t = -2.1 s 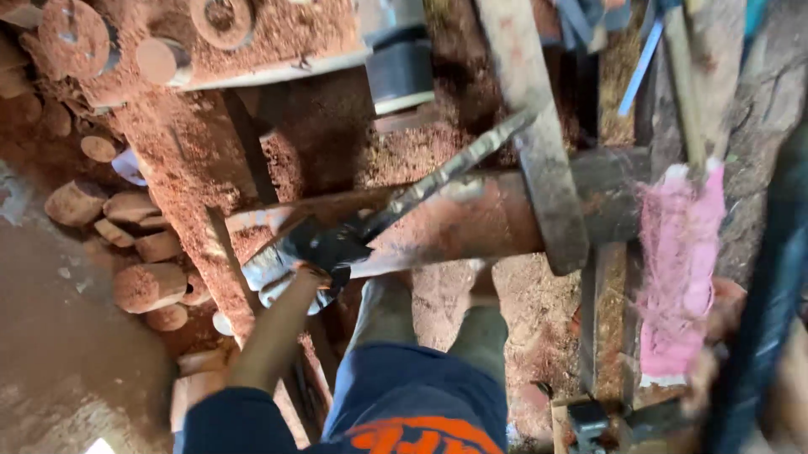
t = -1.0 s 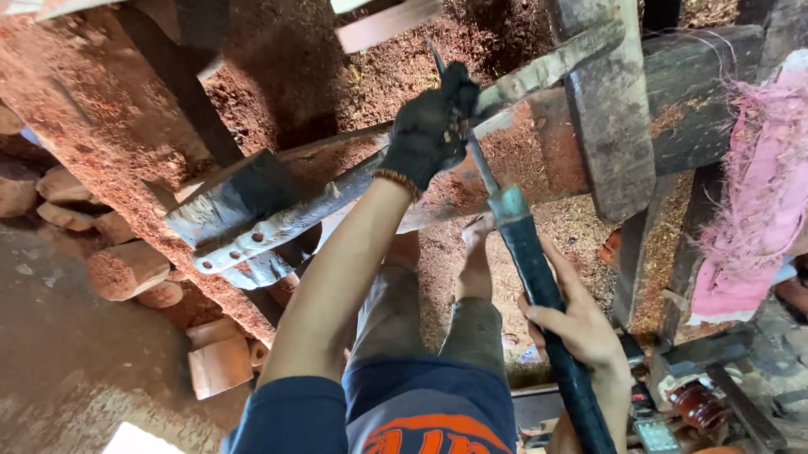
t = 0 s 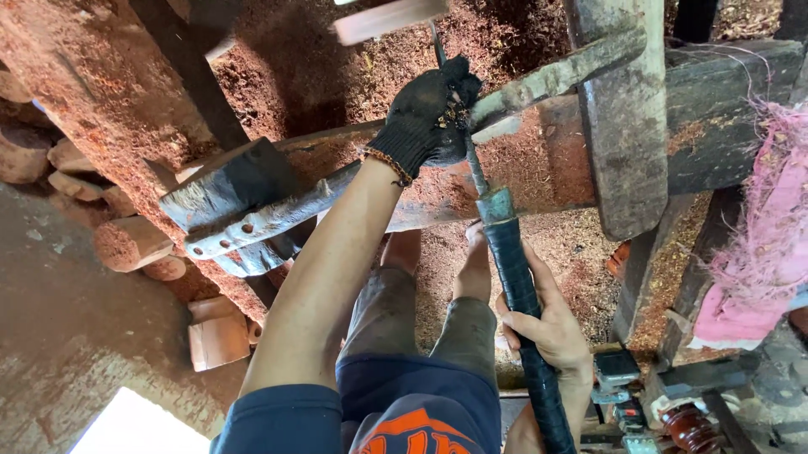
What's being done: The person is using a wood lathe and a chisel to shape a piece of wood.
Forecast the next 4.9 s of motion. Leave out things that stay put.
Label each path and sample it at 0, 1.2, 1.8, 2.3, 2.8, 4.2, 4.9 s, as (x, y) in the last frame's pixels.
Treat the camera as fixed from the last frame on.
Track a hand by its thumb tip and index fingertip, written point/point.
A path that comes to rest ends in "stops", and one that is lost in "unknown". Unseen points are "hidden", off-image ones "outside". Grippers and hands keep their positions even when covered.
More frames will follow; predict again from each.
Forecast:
left hand: (461, 60)/(471, 78) (459, 94)/(460, 90) (453, 89)/(456, 95) (453, 64)/(465, 89) (466, 80)/(468, 91) (437, 68)/(450, 92) (429, 68)/(444, 91)
right hand: (504, 320)/(523, 246) (527, 316)/(537, 237) (523, 317)/(528, 237) (507, 320)/(522, 242) (501, 323)/(521, 247) (531, 315)/(531, 233) (515, 316)/(520, 237)

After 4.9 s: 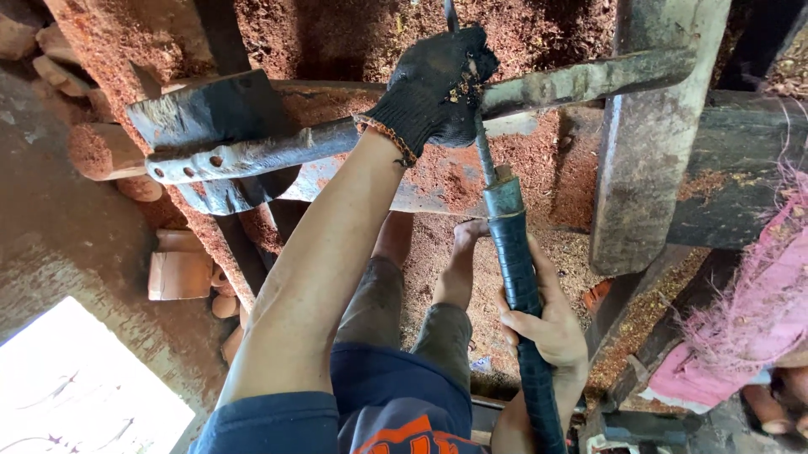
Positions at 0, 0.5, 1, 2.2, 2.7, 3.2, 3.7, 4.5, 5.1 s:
long turning chisel with dark taped handle: (511, 237) (496, 240) (490, 240) (499, 235) (499, 238) (504, 239) (484, 242) (472, 247) (476, 245)
left hand: (479, 34)/(488, 64) (486, 37)/(486, 75) (490, 40)/(495, 74) (470, 53)/(468, 65) (455, 79)/(453, 72) (449, 47)/(453, 48) (458, 55)/(456, 63) (471, 62)/(471, 64) (469, 56)/(470, 56)
right hand: (504, 316)/(528, 237) (482, 321)/(516, 244) (469, 321)/(508, 247) (493, 320)/(517, 240) (501, 322)/(519, 238) (511, 326)/(521, 241) (481, 331)/(500, 248) (450, 330)/(486, 255) (458, 330)/(490, 253)

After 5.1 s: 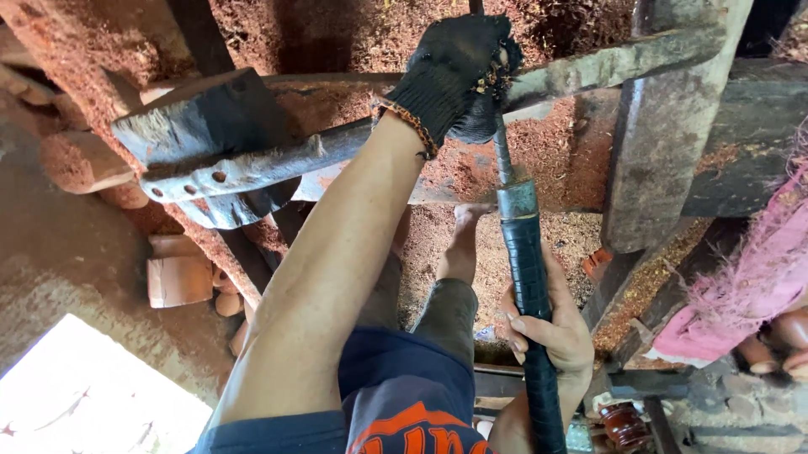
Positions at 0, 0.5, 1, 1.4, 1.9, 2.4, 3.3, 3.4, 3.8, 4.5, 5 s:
long turning chisel with dark taped handle: (521, 235) (534, 227) (542, 224) (547, 225) (530, 228) (512, 235) (500, 239) (500, 235) (505, 232) (534, 222) (558, 255)
left hand: (499, 33)/(496, 33) (491, 30)/(486, 33) (480, 40)/(477, 34) (477, 40)/(470, 37) (472, 22)/(471, 41) (481, 41)/(482, 41) (481, 43)/(482, 44) (476, 38)/(476, 41) (461, 43)/(461, 42) (465, 37)/(464, 33) (536, 68)/(521, 56)
right hand: (518, 324)/(539, 241) (541, 316)/(551, 232) (565, 316)/(560, 226) (570, 312)/(563, 224) (546, 317)/(546, 230) (509, 327)/(529, 241) (490, 328)/(519, 246) (494, 325)/(520, 242) (505, 322)/(524, 236) (549, 306)/(556, 219) (580, 366)/(617, 273)

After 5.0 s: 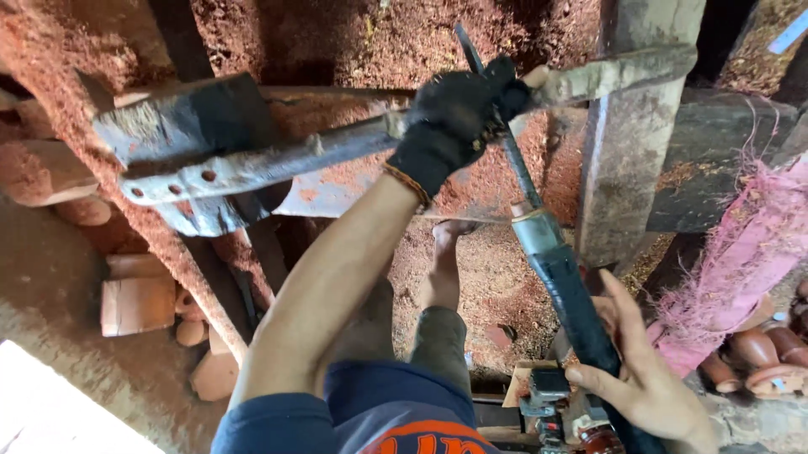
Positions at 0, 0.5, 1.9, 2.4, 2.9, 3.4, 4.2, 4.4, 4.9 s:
long turning chisel with dark taped handle: (552, 262) (522, 240) (496, 235) (496, 232) (484, 233) (480, 232) (486, 230) (490, 229) (494, 225)
left hand: (526, 89)/(510, 78) (473, 38)/(488, 56) (466, 45)/(476, 45) (462, 48)/(463, 56) (464, 56)/(461, 55) (467, 56)/(466, 60) (462, 35)/(465, 62) (458, 38)/(463, 54) (464, 52)/(459, 55)
right hand: (578, 371)/(606, 279) (530, 342)/(543, 259) (496, 328)/(514, 250) (498, 327)/(517, 252) (487, 330)/(504, 251) (477, 328)/(496, 253) (488, 330)/(505, 251) (495, 327)/(509, 248) (504, 324)/(515, 247)

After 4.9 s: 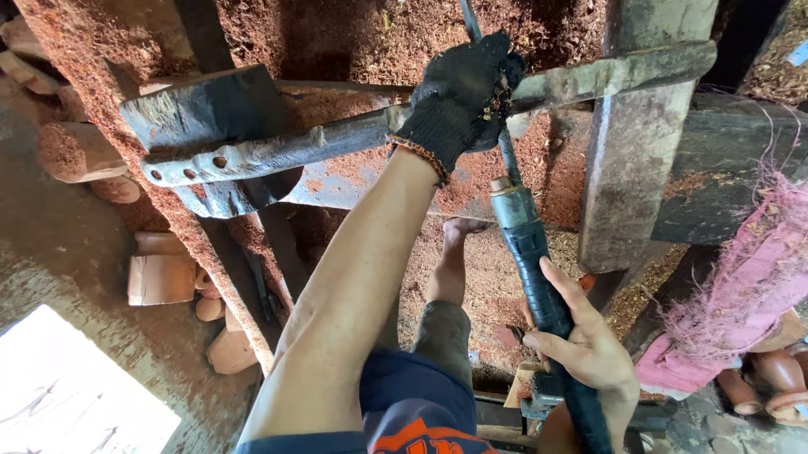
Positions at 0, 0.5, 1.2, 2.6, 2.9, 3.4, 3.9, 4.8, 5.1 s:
long turning chisel with dark taped handle: (525, 240) (515, 242) (503, 244) (533, 237) (529, 235) (514, 240) (503, 246) (526, 238) (534, 232)
left hand: (509, 62)/(502, 63) (511, 63)/(504, 64) (510, 64)/(513, 63) (510, 37)/(508, 64) (502, 34)/(501, 69) (509, 51)/(507, 63) (508, 69)/(510, 63) (508, 43)/(508, 54) (508, 29)/(509, 62)
right hand: (528, 341)/(545, 264) (512, 346)/(531, 271) (490, 345)/(514, 273) (536, 338)/(550, 263) (535, 336)/(547, 261) (506, 344)/(526, 271) (488, 346)/(513, 277) (524, 341)/(538, 269) (540, 334)/(550, 259)

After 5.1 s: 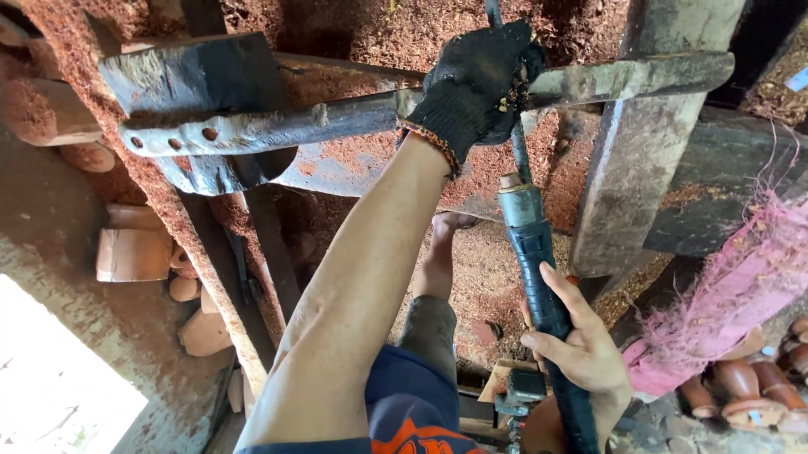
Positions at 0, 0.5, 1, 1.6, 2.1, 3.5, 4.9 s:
long turning chisel with dark taped handle: (532, 240) (534, 245) (522, 245) (513, 240) (507, 242) (515, 236) (480, 247)
left hand: (526, 27)/(523, 63) (526, 35)/(518, 66) (531, 40)/(525, 67) (537, 67)/(535, 62) (532, 70)/(536, 58) (493, 42)/(488, 40) (493, 36)/(512, 50)
right hand: (527, 343)/(544, 269) (530, 349)/(549, 277) (508, 350)/(531, 280) (492, 341)/(516, 275) (487, 343)/(512, 278) (526, 336)/(561, 262) (445, 352)/(496, 284)

